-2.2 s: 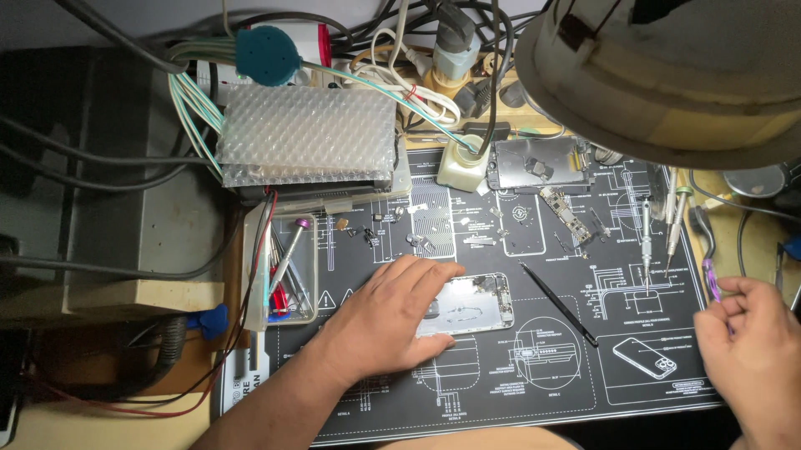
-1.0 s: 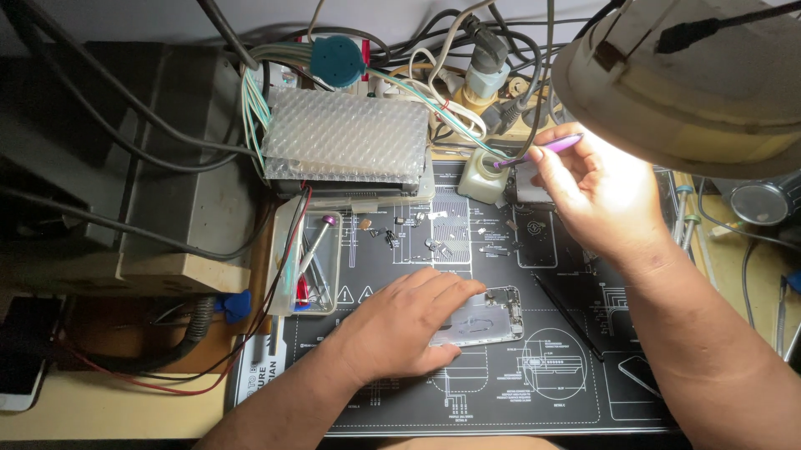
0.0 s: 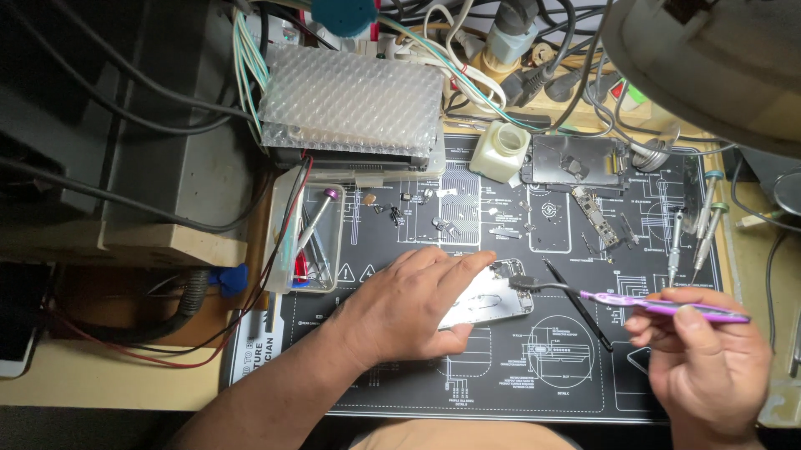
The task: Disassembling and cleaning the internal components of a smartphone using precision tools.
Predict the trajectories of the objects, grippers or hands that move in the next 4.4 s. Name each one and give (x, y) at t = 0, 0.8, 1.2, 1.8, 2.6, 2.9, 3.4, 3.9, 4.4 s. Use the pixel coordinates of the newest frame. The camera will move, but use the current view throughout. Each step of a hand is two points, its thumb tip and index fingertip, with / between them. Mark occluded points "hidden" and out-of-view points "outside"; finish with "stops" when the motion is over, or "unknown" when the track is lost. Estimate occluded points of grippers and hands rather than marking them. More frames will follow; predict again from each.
purple and black toothbrush: (626, 301) (605, 310) (605, 295) (613, 300) (621, 307) (624, 309) (624, 310) (629, 307) (632, 295)
right hand: (683, 310)/(670, 293) (647, 324)/(639, 312) (649, 311)/(642, 298) (657, 314)/(648, 300) (669, 317)/(660, 304) (670, 313)/(661, 301) (672, 316)/(661, 305) (674, 314)/(664, 303) (682, 306)/(672, 294)

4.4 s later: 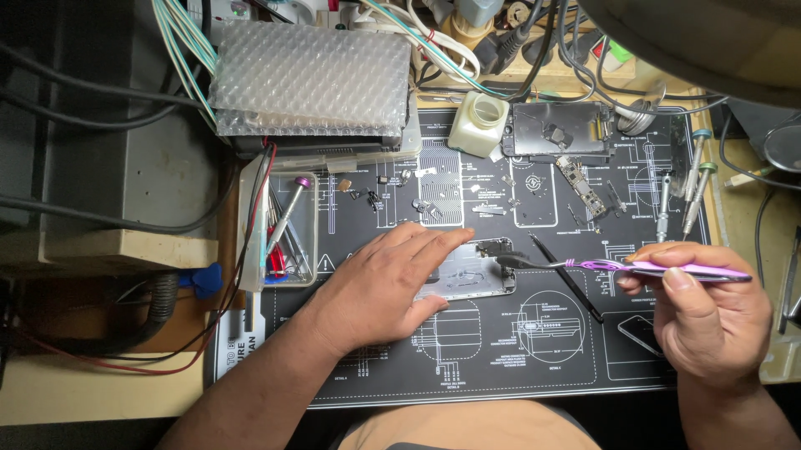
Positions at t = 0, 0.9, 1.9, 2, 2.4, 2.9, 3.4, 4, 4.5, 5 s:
purple and black toothbrush: (621, 266) (632, 265) (583, 271) (570, 276) (559, 262) (558, 269) (755, 266) (667, 199) (681, 201) (681, 201)
silver phone back housing: (456, 271) (455, 271) (454, 272) (455, 272) (456, 272) (456, 272) (459, 272) (457, 273) (460, 271) (469, 284)
left hand: (441, 304)/(468, 236) (439, 305)/(466, 231) (440, 306)/(467, 230) (441, 306)/(467, 229) (443, 306)/(468, 228) (442, 306)/(468, 229) (443, 307)/(468, 231) (442, 306)/(466, 231) (445, 305)/(471, 231) (469, 311)/(466, 240)
right hand: (671, 275)/(661, 263) (688, 270)/(677, 257) (629, 271)/(619, 262) (613, 274)/(600, 265) (600, 268)/(588, 257) (609, 271)/(600, 260) (784, 315)/(786, 287) (667, 248)/(668, 227) (568, 278)/(576, 260) (566, 274)/(585, 285)

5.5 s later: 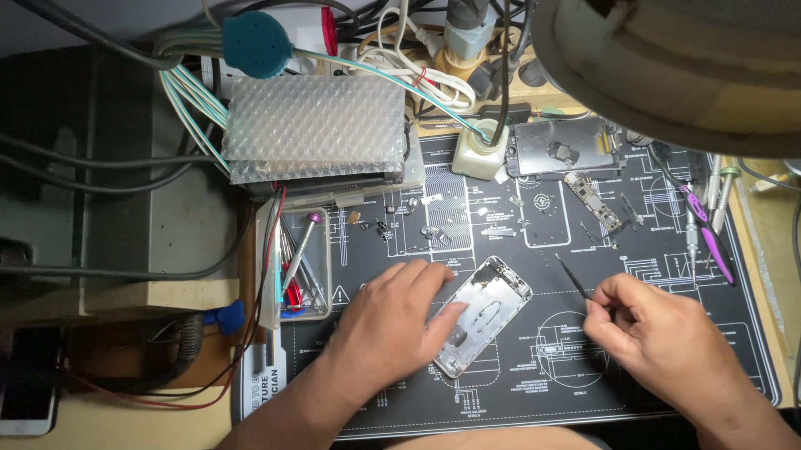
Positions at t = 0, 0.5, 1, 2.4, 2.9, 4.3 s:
black tweezers: (589, 300) (567, 312) (531, 325) (522, 324) (514, 323) (561, 357)
left hand: (460, 310)/(446, 281) (443, 298)/(438, 298) (447, 301)/(442, 296) (448, 301)/(455, 292) (449, 301)/(456, 293) (447, 304)/(445, 293)
right hand: (596, 318)/(604, 319) (563, 323)/(556, 294) (537, 349)/(529, 333) (528, 344)/(522, 334) (520, 344)/(513, 330) (566, 344)/(537, 327)

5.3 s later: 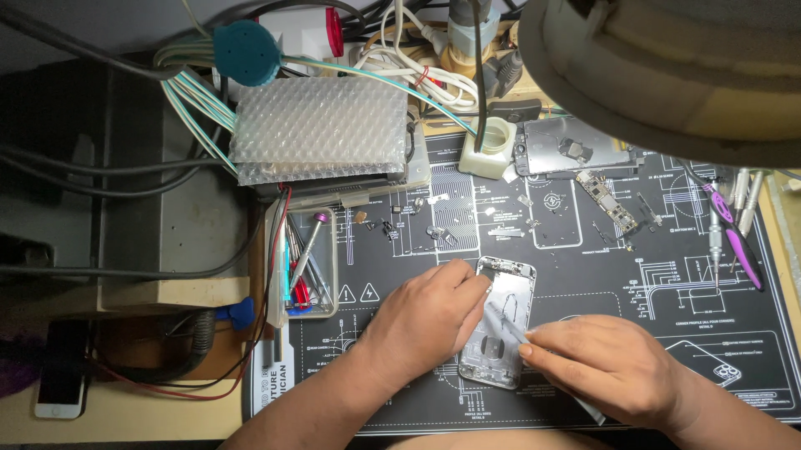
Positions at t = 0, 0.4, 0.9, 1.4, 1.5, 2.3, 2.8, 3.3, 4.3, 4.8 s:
black tweezers: (536, 350) (526, 333) (517, 327) (511, 327) (511, 326) (512, 324) (514, 320) (514, 316) (523, 313) (522, 313)
left hand: (481, 297)/(467, 302) (468, 291)/(477, 289) (467, 292)/(477, 283) (472, 305)/(468, 276) (472, 306)/(466, 278) (471, 306)/(469, 273) (473, 307)/(470, 267) stops
right hand: (553, 368)/(528, 347) (548, 358)/(523, 335) (533, 353)/(518, 333) (526, 357)/(511, 329) (524, 354)/(510, 328) (521, 356)/(508, 325) (520, 348)/(507, 320) (524, 349)/(507, 322) (536, 345)/(513, 309) (536, 343)/(513, 309)

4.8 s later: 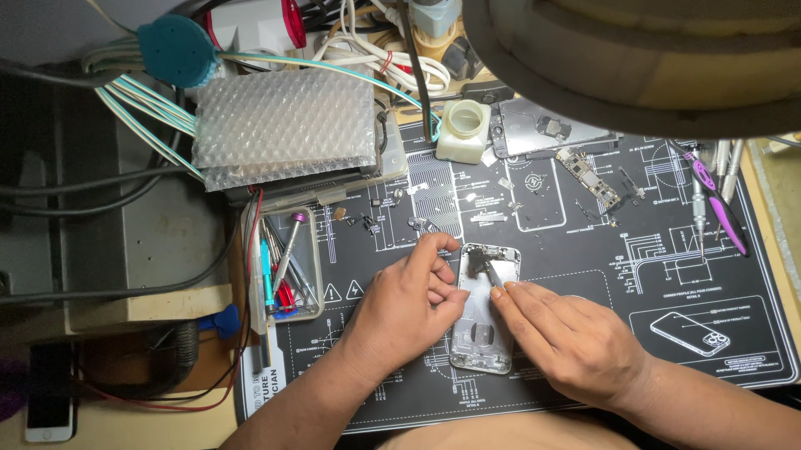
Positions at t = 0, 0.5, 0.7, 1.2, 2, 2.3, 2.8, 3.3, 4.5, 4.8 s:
black tweezers: (506, 299) (507, 298) (514, 299) (517, 300) (522, 304) (523, 304) (524, 304) (527, 305) stops
left hand: (459, 297)/(456, 254) (454, 273)/(465, 272) (451, 268)/(464, 272) (458, 268)/(474, 262) (457, 265)/(470, 278) (457, 264)/(470, 279) (463, 266)/(477, 266) (459, 265)/(477, 270) (463, 270)/(473, 276) (463, 271)/(473, 277)
right hand: (521, 329)/(497, 295) (527, 334)/(505, 302) (532, 336)/(511, 303) (529, 334)/(513, 302) (532, 336)/(518, 307) (532, 335)/(521, 307) (538, 338)/(523, 308) (542, 342)/(520, 310) (543, 332)/(526, 303) (543, 334)/(526, 304)

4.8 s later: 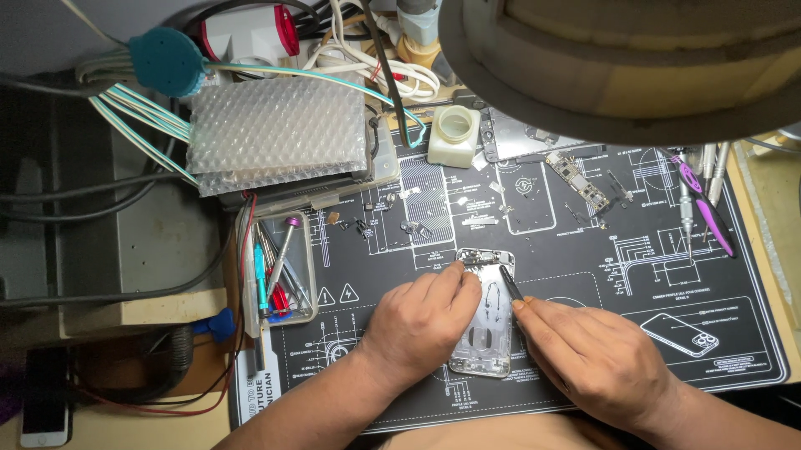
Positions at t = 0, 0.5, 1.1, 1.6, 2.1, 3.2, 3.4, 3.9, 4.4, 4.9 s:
left hand: (455, 274)/(465, 280) (451, 277)/(460, 289) (452, 274)/(462, 284) (453, 271)/(467, 274) (454, 269)/(467, 267) stops

